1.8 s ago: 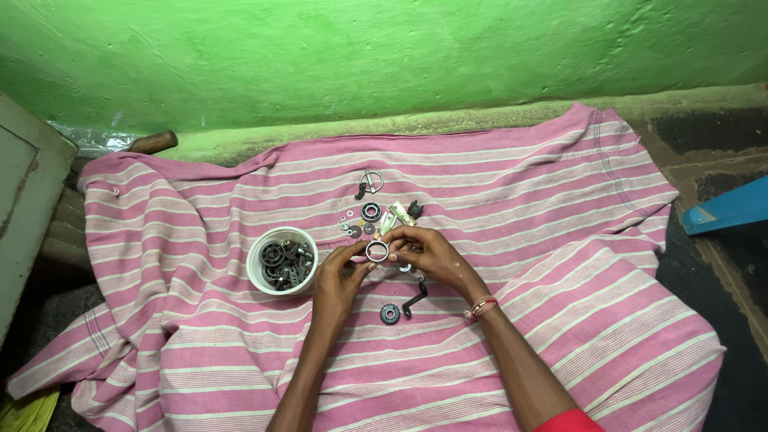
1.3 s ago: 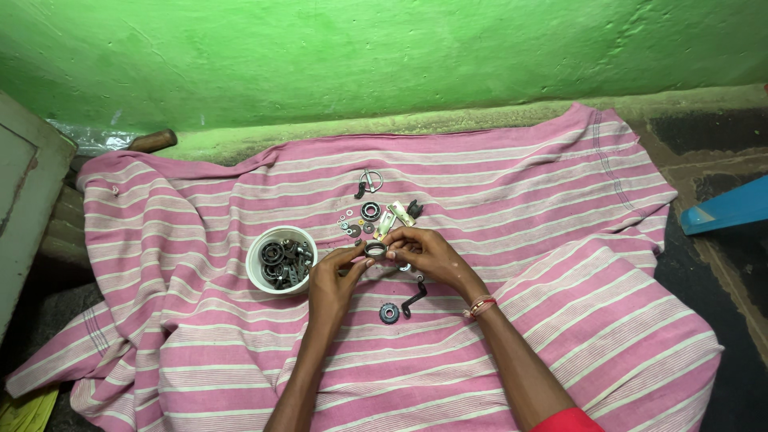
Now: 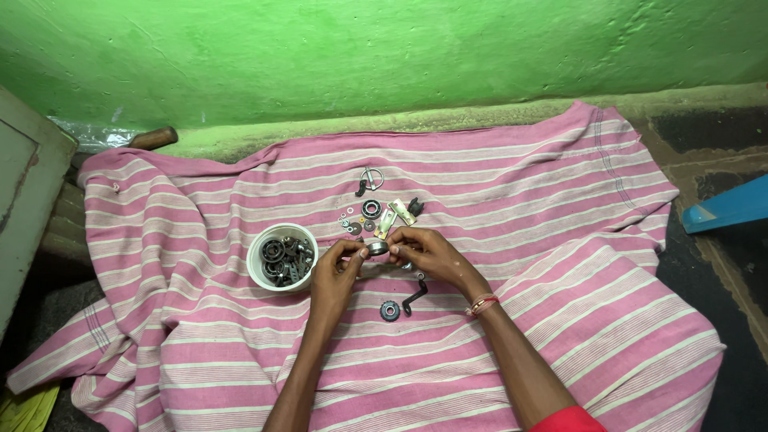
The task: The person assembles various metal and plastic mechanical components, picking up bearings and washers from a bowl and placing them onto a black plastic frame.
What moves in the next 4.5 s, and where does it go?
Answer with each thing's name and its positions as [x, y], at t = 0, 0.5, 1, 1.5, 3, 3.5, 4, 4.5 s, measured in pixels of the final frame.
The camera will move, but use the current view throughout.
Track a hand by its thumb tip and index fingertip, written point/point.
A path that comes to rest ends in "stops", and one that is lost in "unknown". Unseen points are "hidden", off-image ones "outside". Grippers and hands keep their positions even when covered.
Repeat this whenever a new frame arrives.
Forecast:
silver metal ring: [378, 247] [376, 250] [376, 250] [375, 249] [378, 248] [381, 250] [395, 246] [393, 247]

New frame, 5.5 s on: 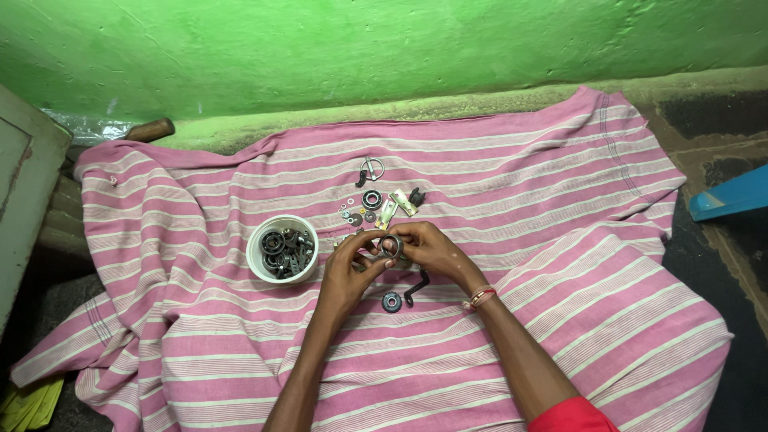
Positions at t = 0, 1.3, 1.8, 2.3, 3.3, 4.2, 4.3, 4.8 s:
silver metal ring: [390, 246] [381, 237] [377, 239] [374, 235] [308, 215] [291, 239] stops
left hand: [392, 264]/[386, 233] [382, 254]/[373, 226] [378, 257]/[372, 225] [372, 252]/[369, 221] [317, 226]/[297, 207] [298, 250]/[285, 207] [299, 246]/[281, 206] [359, 245]/[358, 220]
right hand: [384, 245]/[379, 247] [387, 243]/[376, 224] [389, 247]/[376, 225] [387, 250]/[375, 224] [388, 238]/[378, 227] [392, 236]/[381, 228] [392, 235]/[381, 227] [397, 231]/[387, 223]

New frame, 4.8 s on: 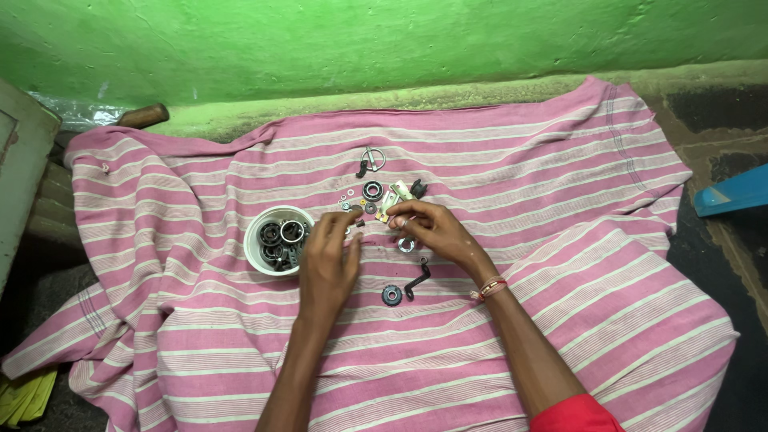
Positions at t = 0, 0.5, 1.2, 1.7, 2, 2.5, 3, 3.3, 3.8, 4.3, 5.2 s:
small dark gear: [391, 295] [391, 295] [393, 295] [379, 277] [374, 263] [371, 248] [370, 240] [373, 235] [376, 232] [377, 226] [328, 207]
left hand: [359, 235]/[359, 210] [382, 265]/[384, 243] [387, 305]/[399, 283] [381, 280]/[372, 267] [377, 267]/[367, 253] [370, 248]/[363, 241] [361, 241]/[361, 227] [365, 245]/[368, 222] [367, 242]/[367, 220] [366, 233]/[369, 223] [322, 217]/[321, 203]
right hand: [397, 221]/[388, 214] [402, 223]/[396, 215] [400, 228]/[396, 221] [401, 229]/[396, 222] [400, 229]/[394, 221] [387, 243]/[380, 232] [386, 247]/[373, 226] [386, 242]/[373, 222] [388, 238]/[376, 223] [389, 228]/[380, 224] [387, 225]/[383, 239]

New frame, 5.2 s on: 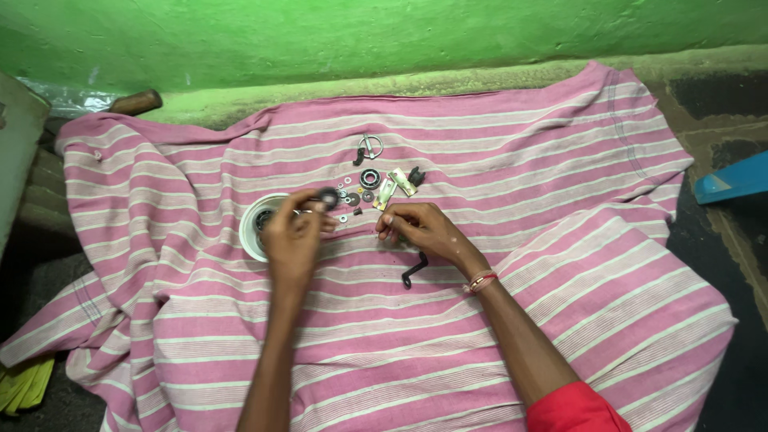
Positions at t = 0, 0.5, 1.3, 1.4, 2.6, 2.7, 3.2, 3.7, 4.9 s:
small dark gear: [326, 199] [292, 220] stops
left hand: [321, 210]/[320, 195] [283, 224]/[281, 212] [277, 224]/[274, 211] [278, 224]/[274, 211] [289, 229]/[279, 211] stops

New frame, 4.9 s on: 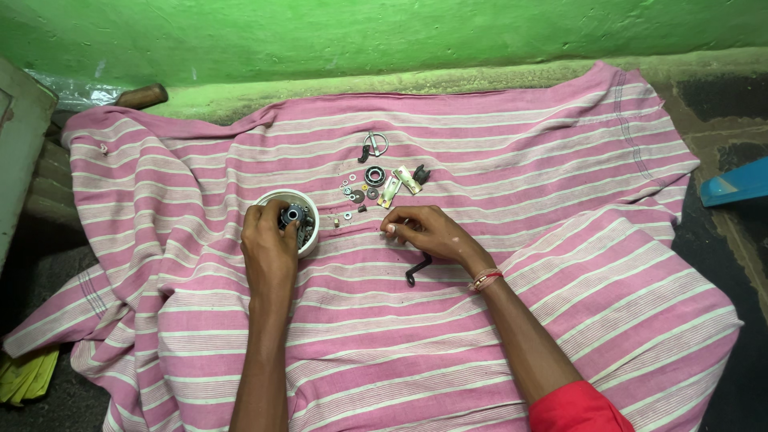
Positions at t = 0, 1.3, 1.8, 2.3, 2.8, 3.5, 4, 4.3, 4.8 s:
steel ball bearing: [374, 175] [374, 175] [374, 175] [374, 175] [374, 175] [371, 174] [372, 188] [380, 191] [370, 208]
left hand: [292, 226]/[284, 206] [362, 219]/[364, 208] [368, 226]/[368, 211] [373, 223]/[371, 210] [373, 223]/[370, 210] [370, 226]/[367, 215] [368, 228]/[363, 217] [368, 228]/[361, 213] [352, 225]/[357, 208]
right hand: [389, 228]/[384, 231] [403, 208]/[399, 206] [402, 204]/[395, 189] [380, 212]/[371, 186] [378, 205]/[367, 184] [375, 207]/[362, 187] [370, 213]/[358, 194] [381, 207]/[374, 185] [368, 226]/[361, 198]

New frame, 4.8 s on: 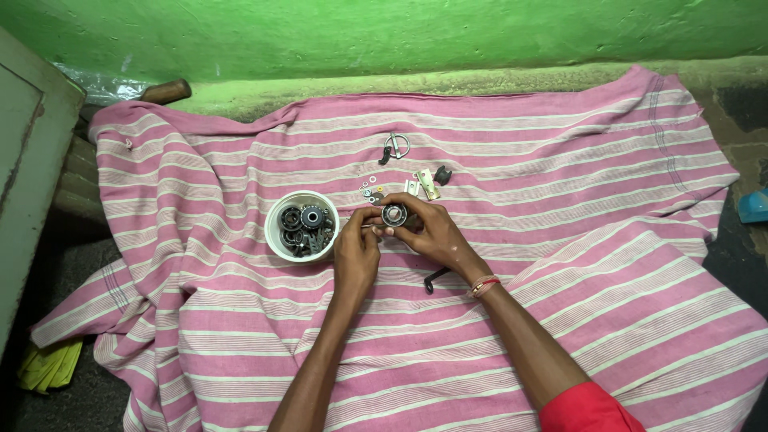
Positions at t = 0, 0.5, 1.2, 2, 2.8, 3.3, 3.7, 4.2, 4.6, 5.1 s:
right hand: [388, 230]/[382, 202] [390, 238]/[386, 204] [433, 198]/[430, 180] [414, 216]/[409, 210] [413, 219]/[408, 212] [412, 223]/[410, 217] [411, 226]/[409, 220] [410, 229]/[409, 226] [405, 223]/[405, 223] [410, 224]/[411, 216]

